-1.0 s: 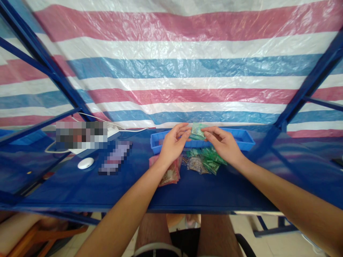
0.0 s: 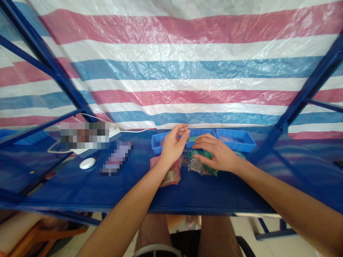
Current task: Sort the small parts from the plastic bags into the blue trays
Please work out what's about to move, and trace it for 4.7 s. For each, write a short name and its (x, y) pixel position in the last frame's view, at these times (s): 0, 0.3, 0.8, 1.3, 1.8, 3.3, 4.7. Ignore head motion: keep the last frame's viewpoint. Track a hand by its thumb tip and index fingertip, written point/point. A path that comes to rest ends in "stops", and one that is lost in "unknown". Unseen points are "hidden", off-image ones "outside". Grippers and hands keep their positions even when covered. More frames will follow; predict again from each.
small clear bag of metal parts: (195, 165) (195, 164) (202, 142) (200, 138) (199, 138) (199, 139) (197, 156)
left hand: (189, 132)/(189, 127) (190, 132)/(190, 128) (195, 137)/(194, 131) (198, 140)/(197, 136) (199, 143)/(197, 137) (199, 146)/(199, 136) (196, 138)/(197, 137)
right hand: (196, 160)/(190, 152) (195, 172)/(185, 164) (198, 148)/(197, 135) (202, 142)/(203, 131) (203, 142)/(205, 132) (200, 144)/(200, 136) (197, 164)/(193, 153)

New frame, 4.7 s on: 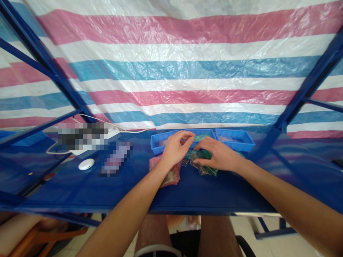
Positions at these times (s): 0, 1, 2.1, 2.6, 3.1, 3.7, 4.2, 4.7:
small clear bag of metal parts: (196, 156) (197, 138) (197, 139) (197, 138) (198, 136) (200, 139) stops
left hand: (195, 138)/(196, 137) (200, 145)/(198, 136) (198, 142)/(194, 134) (193, 140)/(196, 139) (198, 142)/(199, 138) (197, 141)/(199, 140) (196, 142)/(197, 139) (202, 147)/(201, 140)
right hand: (196, 164)/(192, 153) (201, 143)/(202, 139) (201, 143)/(200, 137) (204, 141)/(201, 140) (203, 141)/(198, 141) (202, 140)/(202, 133) (203, 141)/(200, 139) (207, 139)/(200, 140)

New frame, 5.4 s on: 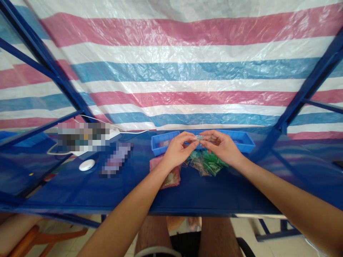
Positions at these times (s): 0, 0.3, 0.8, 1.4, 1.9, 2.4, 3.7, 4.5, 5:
small clear bag of metal parts: (199, 139) (221, 127) (225, 130) (225, 140) (225, 140) hidden hidden hidden hidden
green plastic bag of small parts: hidden (204, 157) (204, 157) (202, 159) (200, 160) (200, 149) (200, 140) (199, 139) (197, 136)
left hand: (199, 143)/(199, 142) (197, 140)/(198, 140) (196, 138)/(197, 141) (191, 134)/(193, 144) (192, 135)/(194, 145) (200, 143)/(202, 140) (199, 142)/(197, 133) (200, 143)/(197, 138) (203, 146)/(202, 135)
right hand: (202, 143)/(200, 135) (219, 128)/(217, 123) (224, 127)/(226, 129) (193, 181)/(182, 164) (195, 164)/(189, 163) (201, 147)/(197, 143) (203, 142)/(207, 137) (201, 143)/(201, 138) (200, 147)/(201, 138)

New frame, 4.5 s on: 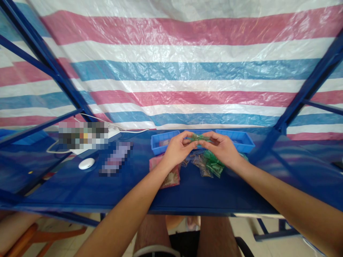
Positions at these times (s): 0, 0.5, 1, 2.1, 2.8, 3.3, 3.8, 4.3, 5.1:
green plastic bag of small parts: (199, 138) (197, 136) (200, 138) (205, 134) (201, 138) (200, 148) (197, 146) (196, 138) (198, 138)
right hand: (201, 143)/(201, 137) (199, 147)/(201, 137) (202, 143)/(202, 141) (207, 135)/(211, 133) (202, 142)/(204, 137) (202, 140)/(199, 138) (199, 149)/(200, 142) (200, 145)/(199, 140) (203, 141)/(202, 137)

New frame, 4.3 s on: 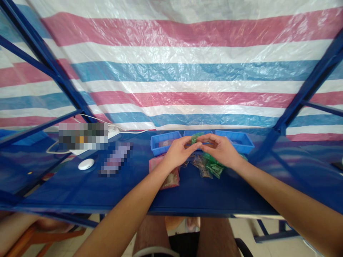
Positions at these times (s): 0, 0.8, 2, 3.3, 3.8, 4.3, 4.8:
pink zip bag of metal parts: (170, 178) (170, 178) (170, 178) (170, 178) (165, 174) (165, 148) (193, 147)
left hand: (201, 145)/(202, 142) (203, 147)/(201, 137) (201, 148)/(202, 141) (170, 140)/(173, 137) (167, 187)/(174, 170) (168, 137)/(170, 134) (192, 141)/(193, 130)
right hand: (200, 146)/(199, 141) (202, 142)/(201, 138) (200, 144)/(196, 141) (200, 148)/(196, 144) (200, 151)/(196, 146) (200, 149)/(196, 142) (205, 140)/(203, 137)

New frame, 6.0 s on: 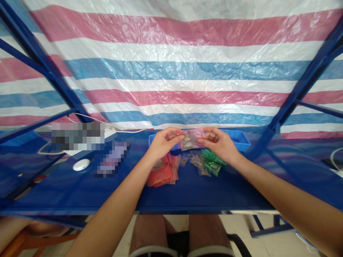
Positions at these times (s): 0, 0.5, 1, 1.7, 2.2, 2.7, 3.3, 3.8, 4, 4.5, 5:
pink zip bag of metal parts: (191, 140) (192, 144) (195, 144) (195, 140) (194, 143) (198, 140) (192, 142) (193, 145) (192, 144) (193, 144) (193, 141)
left hand: (185, 139)/(184, 134) (190, 142)/(190, 136) (189, 141)/(186, 129) (199, 151)/(198, 141) (191, 139)/(192, 138) (195, 146)/(195, 139) (190, 140)/(192, 139) (192, 141)/(192, 136) (191, 139)/(190, 137) (191, 138)/(189, 135) (189, 138)/(183, 132)
right hand: (200, 142)/(201, 133) (199, 142)/(200, 131) (200, 141)/(200, 138) (197, 144)/(199, 138) (199, 140)/(201, 132) (200, 138)/(204, 137) (202, 135)/(205, 130) (198, 146)/(195, 137) (198, 146)/(197, 134) (199, 143)/(200, 141) (200, 142)/(200, 138)

